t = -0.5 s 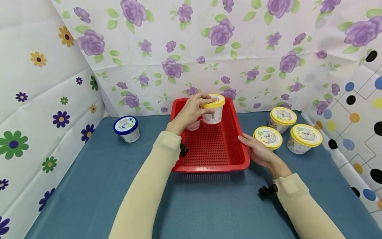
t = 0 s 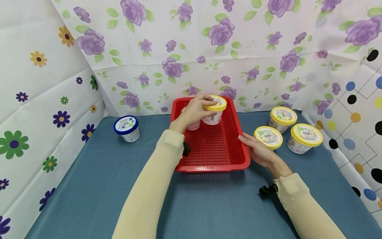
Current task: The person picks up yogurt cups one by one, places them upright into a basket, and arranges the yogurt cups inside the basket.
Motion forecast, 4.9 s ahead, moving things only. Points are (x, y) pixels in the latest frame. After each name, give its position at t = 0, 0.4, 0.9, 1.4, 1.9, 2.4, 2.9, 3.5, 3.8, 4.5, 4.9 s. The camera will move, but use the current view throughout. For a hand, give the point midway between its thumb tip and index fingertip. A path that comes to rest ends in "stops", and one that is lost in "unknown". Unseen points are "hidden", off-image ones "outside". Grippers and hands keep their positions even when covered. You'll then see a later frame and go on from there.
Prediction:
yogurt cup with yellow lid: (214, 110) (215, 112) (216, 114) (217, 116) (216, 119) stops
left hand: (214, 108) (216, 110) (217, 111) (219, 114) (217, 118) (216, 119) (215, 119) (209, 112) (199, 108) (193, 103) (184, 97)

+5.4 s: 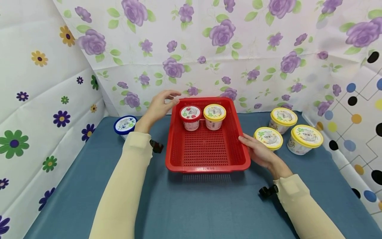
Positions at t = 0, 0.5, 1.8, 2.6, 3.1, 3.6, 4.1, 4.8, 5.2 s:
left hand: (178, 98) (165, 99) (129, 118) (130, 125) stops

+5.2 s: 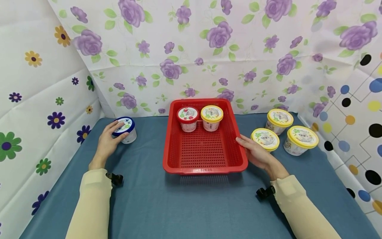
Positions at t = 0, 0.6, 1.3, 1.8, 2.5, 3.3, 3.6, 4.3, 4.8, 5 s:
yogurt cup with blue lid: (125, 130) (125, 127) (130, 121) (134, 117) (142, 110) (156, 106) (159, 106) (169, 102) (179, 101) (183, 101)

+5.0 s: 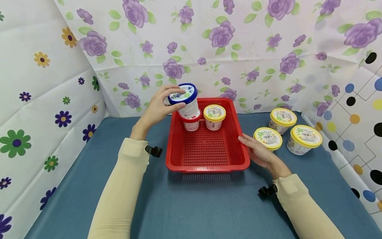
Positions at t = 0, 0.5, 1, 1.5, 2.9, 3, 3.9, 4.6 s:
yogurt cup with blue lid: (186, 100) (196, 104) (198, 107) (204, 109) (218, 133) stops
left hand: (182, 100) (194, 104) (196, 106) (202, 109) (217, 133) (217, 134) (214, 137) (217, 137)

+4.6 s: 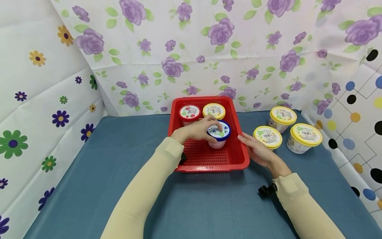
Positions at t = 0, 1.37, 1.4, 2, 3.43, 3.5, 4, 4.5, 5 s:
left hand: (216, 136) (217, 136) (217, 136) (216, 133) (199, 107) (197, 106) (184, 103) (178, 108) (173, 113)

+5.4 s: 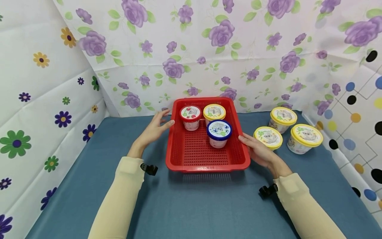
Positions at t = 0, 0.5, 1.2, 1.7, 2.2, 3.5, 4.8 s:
left hand: (171, 116) (168, 122) (168, 127) (171, 128) (172, 130) (174, 132) (174, 133)
right hand: (234, 134) (233, 135) (233, 134) (237, 131) (241, 127) (265, 129) (261, 141)

